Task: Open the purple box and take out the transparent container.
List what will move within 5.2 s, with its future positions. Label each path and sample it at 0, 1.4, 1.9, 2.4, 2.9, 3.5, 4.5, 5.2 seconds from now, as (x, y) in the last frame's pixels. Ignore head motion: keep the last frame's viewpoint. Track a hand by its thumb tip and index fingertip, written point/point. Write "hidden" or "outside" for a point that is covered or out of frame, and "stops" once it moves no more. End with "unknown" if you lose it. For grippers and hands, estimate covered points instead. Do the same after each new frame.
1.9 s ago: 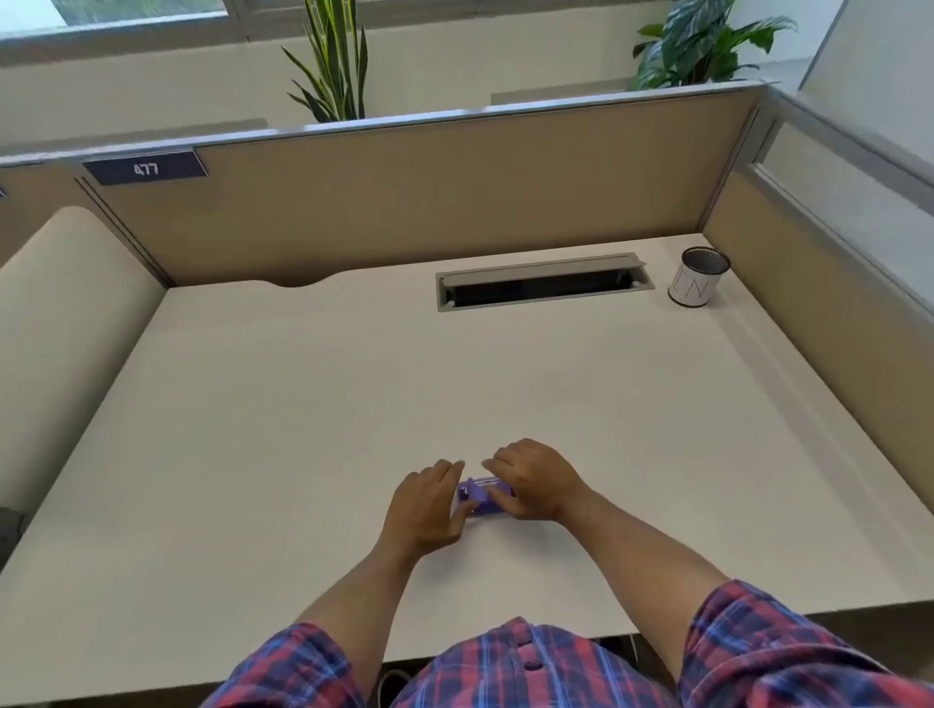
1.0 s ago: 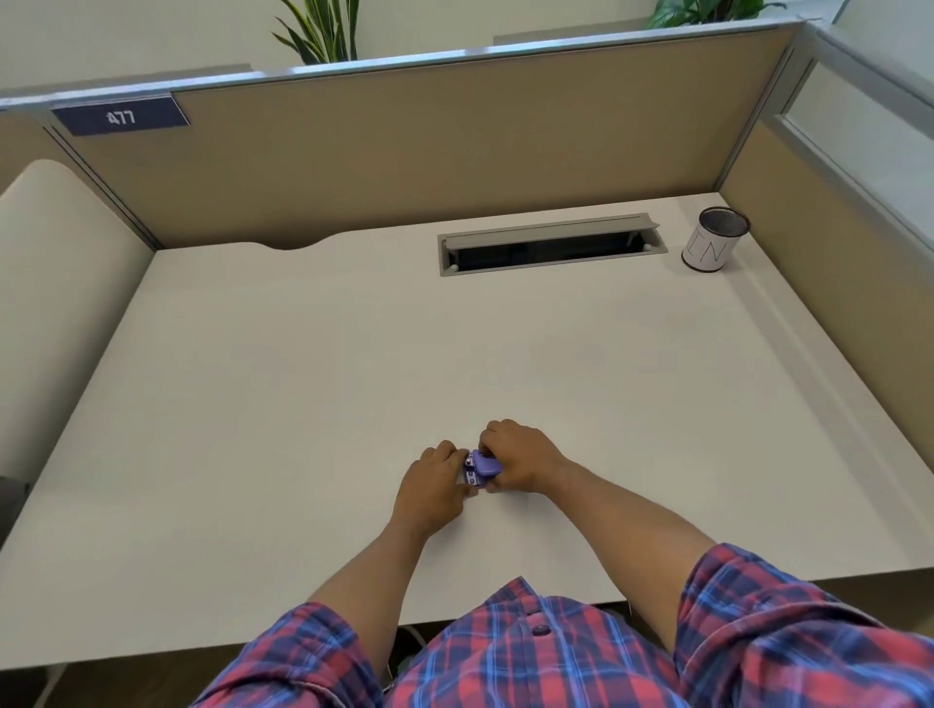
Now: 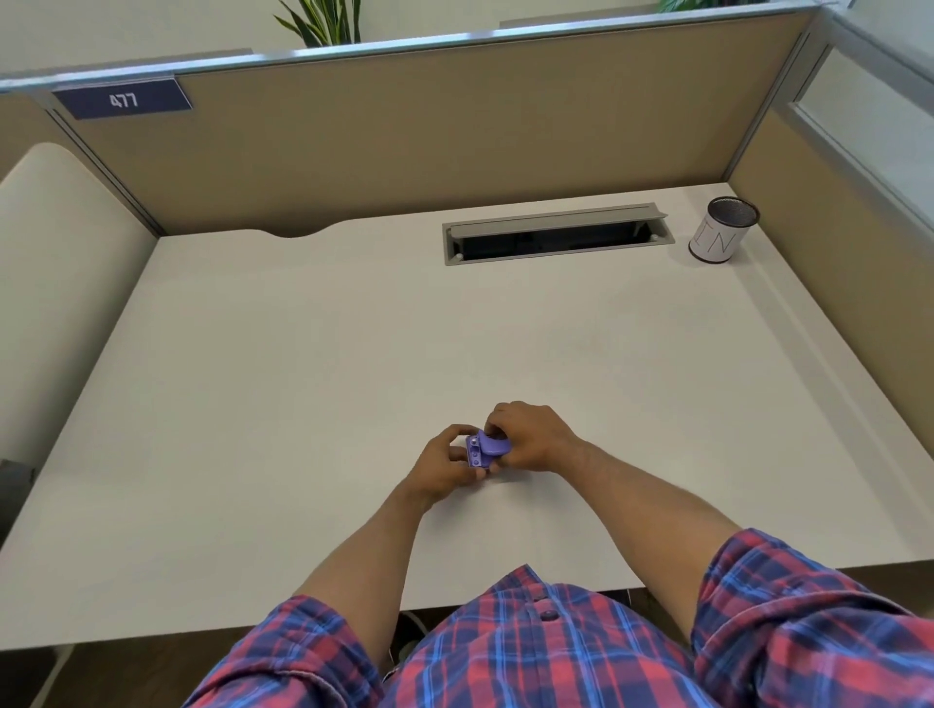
purple box-like hole punch: (493, 448) (478, 437) (479, 427) (483, 425) (478, 414) (481, 412) (480, 420) (480, 410)
left hand: (484, 475)/(482, 439) (450, 430)/(481, 430) (446, 418)/(476, 422) (448, 417)/(476, 420) (444, 408)/(472, 410) (447, 407)/(476, 407) (448, 413)/(475, 419) (447, 404)/(474, 411)
right hand: (493, 461)/(493, 439) (480, 450)/(470, 425) (505, 404)/(505, 425) (512, 408)/(504, 417) (513, 408)/(497, 408) (516, 414)/(502, 400) (477, 433)/(477, 406) (480, 426)/(478, 401)

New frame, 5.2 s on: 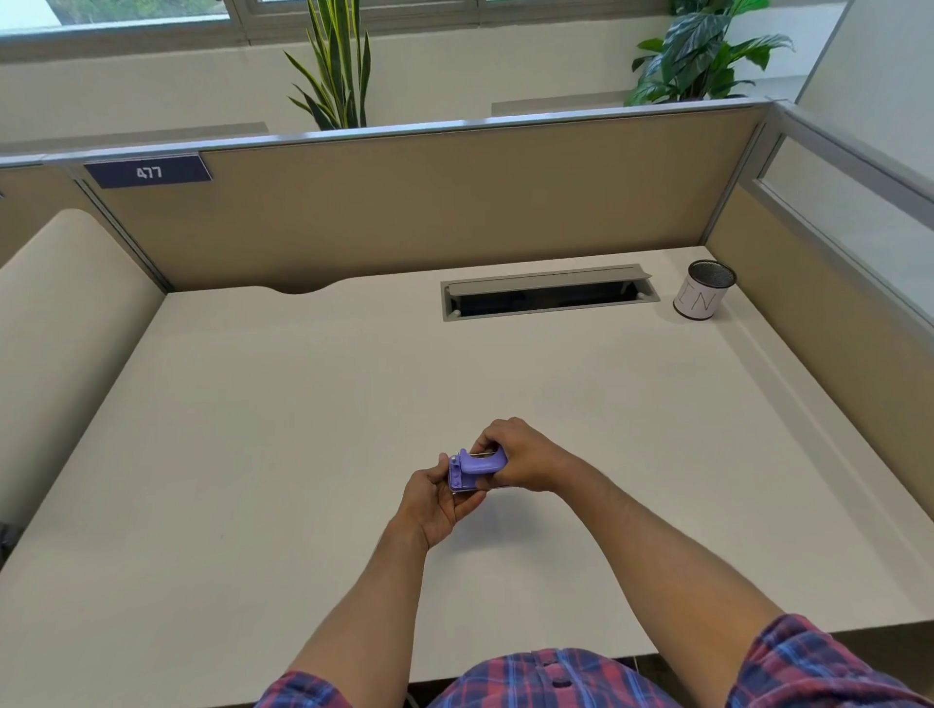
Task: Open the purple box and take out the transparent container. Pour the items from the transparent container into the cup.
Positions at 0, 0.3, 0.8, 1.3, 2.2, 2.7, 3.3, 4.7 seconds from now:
purple box-like hole punch: (480, 466) (482, 466) (478, 460) (478, 460) (479, 447) (492, 418) (575, 475) (578, 508)
transparent plastic container: hidden hidden hidden hidden hidden (484, 457) (480, 458) (511, 430)
left hand: (447, 459)/(474, 466) (448, 454)/(475, 462) (445, 450)/(471, 457) (447, 451)/(471, 455) (463, 459)/(476, 441) (452, 458)/(470, 450) (446, 464)/(463, 455) (476, 433)/(493, 426)
right hand: (480, 482)/(477, 456) (483, 481)/(480, 456) (480, 477)/(475, 453) (481, 478)/(476, 454) (478, 464)/(479, 437) (486, 427)/(497, 409) (564, 474)/(579, 492) (545, 409)/(533, 432)

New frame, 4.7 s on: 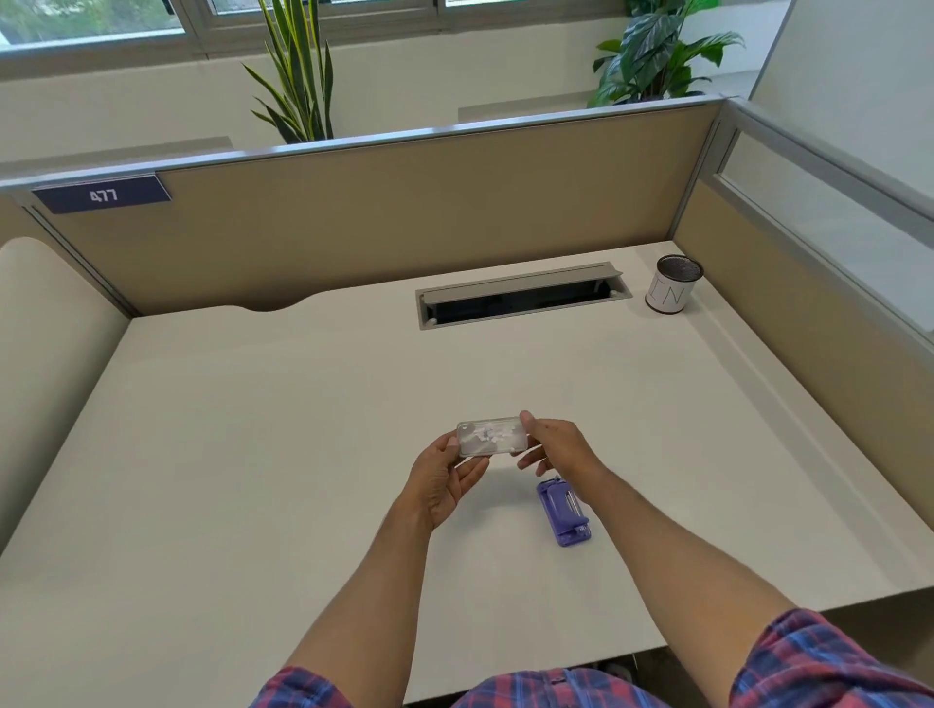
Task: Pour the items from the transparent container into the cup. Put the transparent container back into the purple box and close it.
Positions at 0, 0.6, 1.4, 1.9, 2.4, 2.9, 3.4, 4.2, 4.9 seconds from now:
transparent plastic container: (492, 436) (568, 376) (689, 277) (701, 259) (684, 260) (683, 264) (699, 264) (553, 404) (474, 474)
left hand: (457, 442)/(473, 434) (533, 372)/(547, 370) (644, 284)/(645, 285) (668, 295)/(666, 266) (667, 296)/(667, 265) (669, 301)/(661, 265) (670, 304)/(644, 278) (525, 394)/(550, 395) (444, 444)/(478, 459)
right hand: (524, 414)/(514, 437) (591, 374)/(587, 382) (708, 284)/(705, 288) (722, 255)/(719, 258) (699, 265)/(700, 265) (696, 271)/(698, 275) (730, 258)/(723, 268) (579, 403)/(580, 411) (501, 466)/(507, 482)

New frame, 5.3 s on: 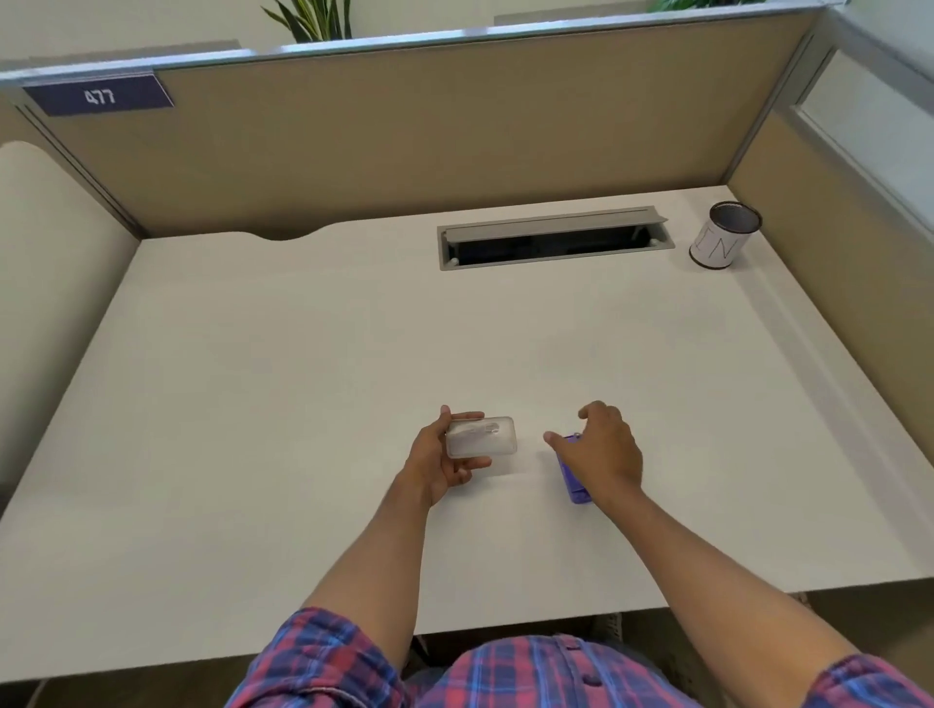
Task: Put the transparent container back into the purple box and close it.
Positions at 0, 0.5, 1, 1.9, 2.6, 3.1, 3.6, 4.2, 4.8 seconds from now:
purple box-like hole punch: (575, 476) (573, 457) (518, 420) (487, 441) (485, 430) (482, 432) (486, 432) (489, 438) (494, 435)
left hand: (449, 408)/(485, 422) (447, 413)/(483, 426) (454, 416)/(488, 430) (458, 419)/(491, 435) (453, 413)/(486, 425) (450, 416)/(480, 427) (455, 422)/(481, 427) (458, 449)/(470, 441) (463, 442)/(468, 437)
right hand: (549, 434)/(581, 422) (570, 471)/(591, 451) (510, 444)/(517, 401) (494, 457)/(471, 423) (476, 428)/(485, 396) (512, 415)/(510, 432) (516, 421)/(514, 430) (518, 422)/(517, 435) (527, 441)/(519, 430)

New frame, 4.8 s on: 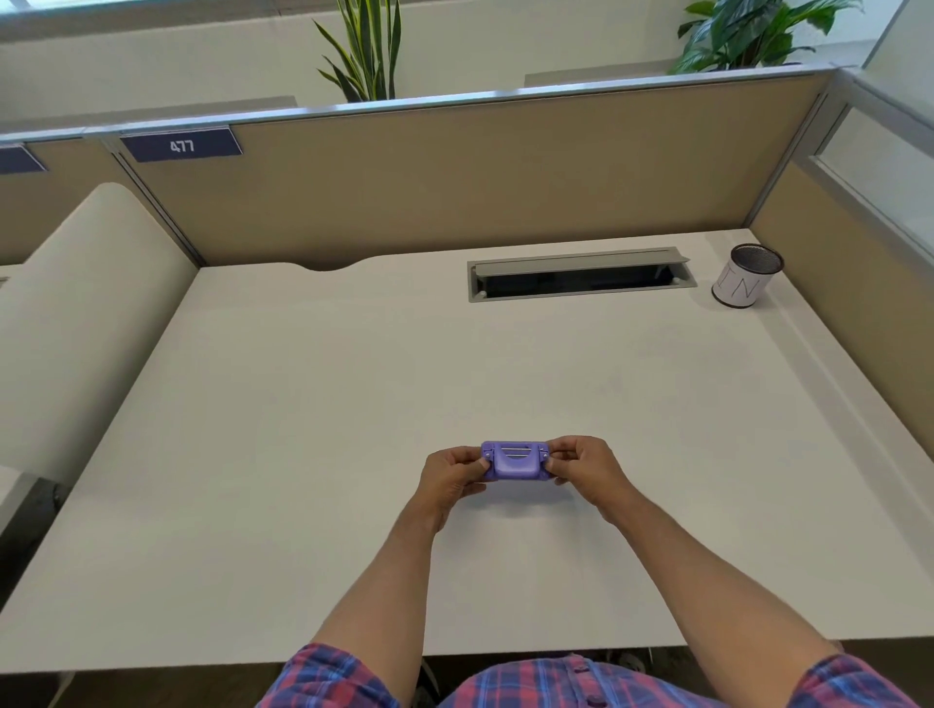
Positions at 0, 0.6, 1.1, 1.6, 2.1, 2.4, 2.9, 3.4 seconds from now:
purple box-like hole punch: (517, 460) (511, 470) (511, 480) (509, 483) (506, 489) (509, 491) stops
left hand: (488, 464)/(492, 460) (477, 478)/(481, 466) (485, 491)/(482, 469) (480, 506)/(477, 482) (481, 513)/(478, 489) (481, 515)/(479, 491) (477, 511)/(489, 489) (443, 519)/(443, 468)
right hand: (549, 467)/(542, 456) (545, 481)/(535, 464) (544, 482)/(538, 478) (545, 494)/(535, 477) (543, 497)/(542, 501) (543, 500)/(543, 496) (549, 506)/(549, 501) (581, 491)/(574, 466)

